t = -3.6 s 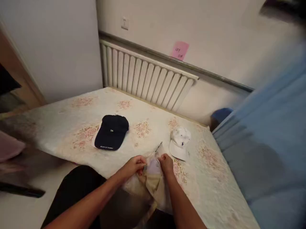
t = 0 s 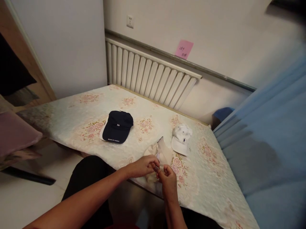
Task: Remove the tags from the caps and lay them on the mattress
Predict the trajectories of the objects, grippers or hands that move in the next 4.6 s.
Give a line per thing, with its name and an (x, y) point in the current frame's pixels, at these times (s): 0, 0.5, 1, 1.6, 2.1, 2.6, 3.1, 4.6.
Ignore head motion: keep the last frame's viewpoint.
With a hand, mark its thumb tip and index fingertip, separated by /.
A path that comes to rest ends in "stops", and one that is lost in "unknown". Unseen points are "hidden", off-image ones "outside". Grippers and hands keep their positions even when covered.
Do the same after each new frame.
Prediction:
left hand: (154, 170)/(158, 168) (156, 172)/(158, 172) (154, 168)/(157, 168) (157, 169)/(163, 166) (156, 170)/(162, 165) (154, 168)/(158, 166) (149, 164)/(153, 159) (152, 167)/(155, 163)
right hand: (157, 169)/(162, 172) (158, 170)/(159, 171) (157, 171)/(157, 170) (157, 169)/(157, 171) (159, 170)/(159, 172) (164, 165)/(161, 169) (177, 160)/(174, 158) (155, 163)/(155, 164)

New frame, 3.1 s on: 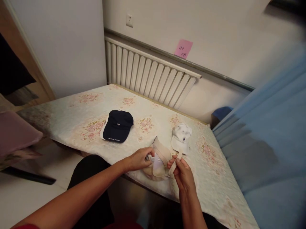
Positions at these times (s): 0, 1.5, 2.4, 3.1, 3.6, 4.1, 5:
left hand: (150, 162)/(154, 158) (152, 165)/(156, 161) (153, 164)/(156, 161) (150, 162)/(153, 157) (150, 164)/(152, 158) (152, 166)/(152, 159) (152, 168)/(153, 161)
right hand: (177, 158)/(174, 156) (156, 161)/(156, 162) (156, 161)/(156, 162) (160, 157)/(157, 161) (157, 160)/(157, 165) (156, 162)/(156, 168) (155, 163)/(157, 169)

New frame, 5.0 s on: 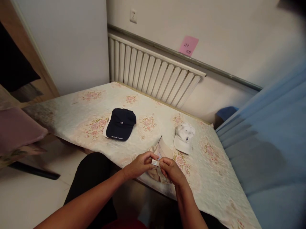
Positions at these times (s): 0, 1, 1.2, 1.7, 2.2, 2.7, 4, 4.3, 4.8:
left hand: (156, 168)/(157, 160) (155, 168)/(157, 160) (155, 168)/(157, 161) (156, 167)/(157, 162) (157, 166)/(159, 165) (156, 166)/(159, 164) (152, 162)/(151, 162) (150, 160)/(149, 160) (153, 161)/(151, 162)
right hand: (159, 162)/(160, 168) (159, 163)/(159, 169) (158, 163)/(159, 168) (157, 163)/(158, 168) (159, 163)/(159, 166) (158, 165)/(160, 164) (155, 167)/(154, 164) (157, 167)/(156, 164) (158, 168)/(157, 164)

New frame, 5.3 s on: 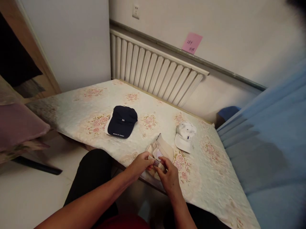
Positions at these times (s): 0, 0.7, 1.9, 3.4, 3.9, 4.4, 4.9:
left hand: (156, 161)/(153, 161) (156, 161)/(153, 161) (155, 162)/(153, 164) (154, 160)/(151, 163) (154, 161)/(153, 164) (155, 163)/(155, 163) (155, 167)/(169, 162)
right hand: (157, 167)/(158, 158) (160, 166)/(158, 160) (158, 169)/(159, 162) (159, 173)/(157, 165) (158, 168)/(158, 168) (160, 169)/(160, 169) (161, 169)/(161, 169)

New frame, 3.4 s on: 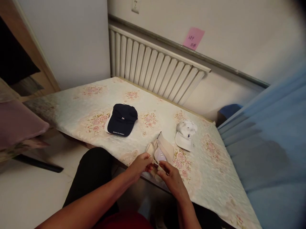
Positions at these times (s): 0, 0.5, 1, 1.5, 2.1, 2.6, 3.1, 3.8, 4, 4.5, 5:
beige baseball cap: (160, 155) (160, 155) (160, 156) (161, 157) (162, 158) (160, 160) (157, 157) (147, 152) (146, 153) stops
left hand: (155, 159)/(152, 162) (155, 160)/(153, 162) (155, 162)/(155, 161) (155, 166)/(169, 160) (160, 164)/(155, 163) (155, 157)/(152, 159) (152, 148)/(149, 150) (149, 153)/(147, 156) stops
right hand: (159, 172)/(158, 163) (159, 167)/(158, 166) (161, 167)/(160, 167) (162, 167)/(162, 167) (165, 175)/(164, 173) (173, 167)/(170, 167) (169, 159)/(166, 157) (164, 157)/(160, 154) (155, 159)/(155, 152) (154, 159)/(153, 155) (155, 161)/(153, 156)

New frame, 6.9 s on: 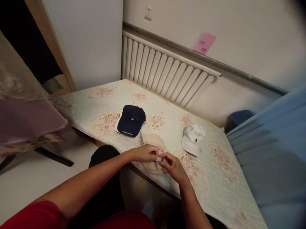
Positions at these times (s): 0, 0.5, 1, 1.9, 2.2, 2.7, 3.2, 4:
right hand: (161, 163)/(159, 159) (160, 163)/(161, 159) (161, 161)/(161, 156) (162, 164)/(163, 163) (162, 164)/(161, 163) (161, 164)/(162, 165) (161, 162)/(163, 166) (159, 165)/(159, 165)

